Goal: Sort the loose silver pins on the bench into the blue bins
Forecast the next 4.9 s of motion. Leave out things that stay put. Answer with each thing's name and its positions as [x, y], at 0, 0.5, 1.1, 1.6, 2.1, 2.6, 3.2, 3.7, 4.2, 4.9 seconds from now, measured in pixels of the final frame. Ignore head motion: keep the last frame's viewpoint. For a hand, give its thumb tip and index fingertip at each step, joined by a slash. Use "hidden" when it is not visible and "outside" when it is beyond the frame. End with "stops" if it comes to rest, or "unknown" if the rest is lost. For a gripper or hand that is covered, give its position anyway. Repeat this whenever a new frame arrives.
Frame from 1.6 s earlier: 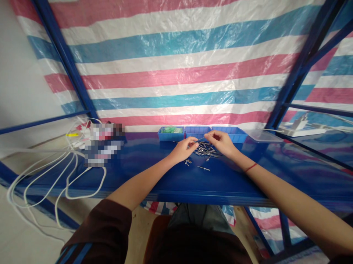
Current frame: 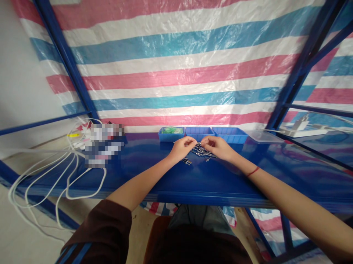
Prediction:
silver pin: [199, 143] [199, 143] [200, 143] [213, 133] hidden hidden hidden hidden hidden hidden
silver pin: hidden hidden hidden hidden hidden hidden [198, 144] [198, 143] [199, 141] [224, 129]
left hand: [197, 143]/[197, 143] [199, 143]/[198, 143] [199, 145]/[200, 144] [199, 152]/[198, 146] [203, 163]/[200, 147] [200, 156]/[201, 149] [197, 146]/[198, 147] [198, 142]/[197, 143] stops
right hand: [202, 145]/[202, 146] [198, 148]/[198, 150] [203, 140]/[204, 143] [215, 136]/[217, 134] [203, 153]/[206, 150] [202, 149]/[203, 151] [202, 144]/[200, 145] [198, 148]/[199, 153] [202, 141]/[202, 141] [224, 130]/[227, 130]

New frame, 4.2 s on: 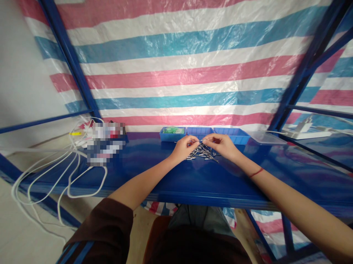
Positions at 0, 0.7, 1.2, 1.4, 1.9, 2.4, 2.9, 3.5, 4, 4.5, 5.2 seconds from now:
silver pin: [201, 142] [226, 130] hidden hidden hidden hidden hidden hidden hidden hidden hidden
silver pin: hidden hidden hidden hidden [201, 147] [198, 145] [199, 145] [199, 142] [223, 129] hidden hidden
left hand: [198, 143]/[198, 143] [198, 145]/[198, 141] [204, 161]/[201, 150] [201, 157]/[200, 150] [199, 151]/[200, 150] [200, 149]/[199, 149] [201, 148]/[200, 151] [200, 145]/[199, 145] [201, 149]/[200, 146] [200, 149]/[200, 148] [201, 151]/[201, 149]
right hand: [203, 142]/[203, 142] [226, 130]/[228, 131] [204, 154]/[203, 153] [205, 152]/[204, 154] [204, 148]/[202, 149] [201, 145]/[198, 146] [201, 145]/[200, 145] [202, 144]/[200, 144] [223, 131]/[223, 133] [203, 152]/[202, 151] [202, 143]/[202, 145]

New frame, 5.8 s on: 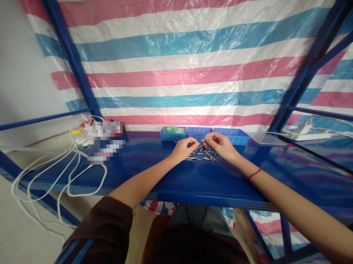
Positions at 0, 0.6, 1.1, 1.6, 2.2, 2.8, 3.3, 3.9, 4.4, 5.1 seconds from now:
silver pin: [203, 141] [199, 142] [201, 143] [201, 139] [212, 129] hidden hidden hidden hidden hidden
left hand: [199, 144]/[198, 146] [199, 142]/[199, 142] [200, 143]/[201, 142] [199, 142]/[200, 141] [198, 143]/[197, 135] [208, 162]/[207, 162] [201, 151]/[204, 150] [199, 145]/[200, 141] [198, 141]/[198, 140] [200, 142]/[201, 142]
right hand: [205, 139]/[205, 140] [200, 146]/[198, 150] [199, 148]/[197, 152] [203, 142]/[201, 141] [215, 131]/[213, 134] [212, 135]/[212, 130] [209, 148]/[204, 149] [201, 146]/[201, 147] [201, 143]/[203, 145] [201, 145]/[200, 147]

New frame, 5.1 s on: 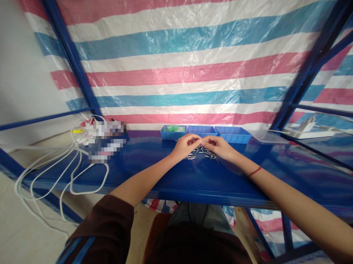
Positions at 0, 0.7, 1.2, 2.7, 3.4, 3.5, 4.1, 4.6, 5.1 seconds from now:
silver pin: [201, 140] [224, 126] hidden hidden hidden hidden hidden hidden hidden
silver pin: hidden hidden hidden [203, 142] [201, 141] [201, 140] [223, 128] hidden hidden
left hand: [201, 141]/[202, 140] [200, 145]/[201, 142] [200, 148]/[202, 149] [204, 147]/[204, 146] [202, 143]/[200, 142] [201, 142]/[198, 141] [200, 141]/[199, 137] [200, 143]/[200, 141] [200, 145]/[202, 144]
right hand: [202, 143]/[201, 145] [223, 127]/[224, 130] [219, 151]/[219, 152] [203, 143]/[204, 143] [204, 143]/[203, 143] [205, 142]/[203, 141] [221, 130]/[221, 133] [220, 145]/[223, 145] [223, 146]/[224, 146]

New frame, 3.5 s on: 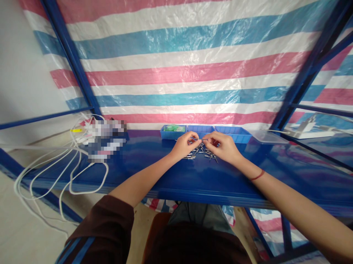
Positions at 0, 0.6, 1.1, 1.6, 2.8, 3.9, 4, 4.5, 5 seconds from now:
silver pin: [201, 140] [223, 127] hidden hidden hidden hidden hidden hidden hidden
silver pin: hidden hidden hidden hidden [215, 142] [202, 139] [201, 140] [203, 137] [223, 126]
left hand: [201, 142]/[198, 141] [200, 141]/[199, 137] [200, 143]/[200, 141] [200, 145]/[202, 144] [200, 146]/[203, 146] [199, 139]/[199, 139] [199, 138]/[199, 138] [199, 139]/[200, 138] [202, 150]/[203, 144]
right hand: [205, 142]/[203, 141] [221, 129]/[221, 133] [220, 145]/[222, 145] [223, 146]/[224, 146] [216, 145]/[214, 143] [204, 141]/[202, 143] [203, 142]/[200, 145] [206, 140]/[206, 139] [225, 126]/[226, 130]

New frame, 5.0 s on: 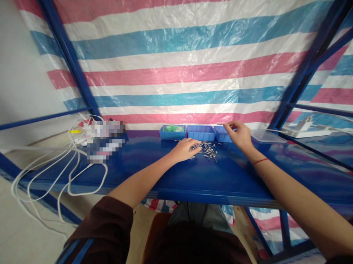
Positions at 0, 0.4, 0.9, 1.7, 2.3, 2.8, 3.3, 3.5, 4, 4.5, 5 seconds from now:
silver pin: [222, 125] [218, 132] hidden hidden hidden hidden hidden hidden hidden hidden hidden
silver pin: hidden hidden [200, 150] [199, 144] [199, 142] [199, 141] [201, 141] [202, 141] [223, 133] hidden hidden
silver pin: hidden hidden hidden hidden hidden hidden hidden hidden hidden [215, 140] [201, 141]
left hand: [201, 149]/[202, 144] [202, 157]/[202, 157] [197, 152]/[201, 153] [198, 146]/[201, 143] [199, 139]/[198, 140] [199, 140]/[199, 140] [200, 142]/[200, 144] [199, 141]/[198, 137] [201, 156]/[196, 144] [201, 153]/[199, 144] [200, 142]/[201, 143]
right hand: [223, 126]/[225, 130] [218, 135]/[219, 136] [203, 151]/[201, 153] [200, 147]/[201, 150] [201, 144]/[198, 148] [201, 144]/[199, 146] [202, 142]/[203, 145] [205, 139]/[205, 146] [222, 135]/[225, 135] [215, 142]/[215, 144] [201, 146]/[199, 148]

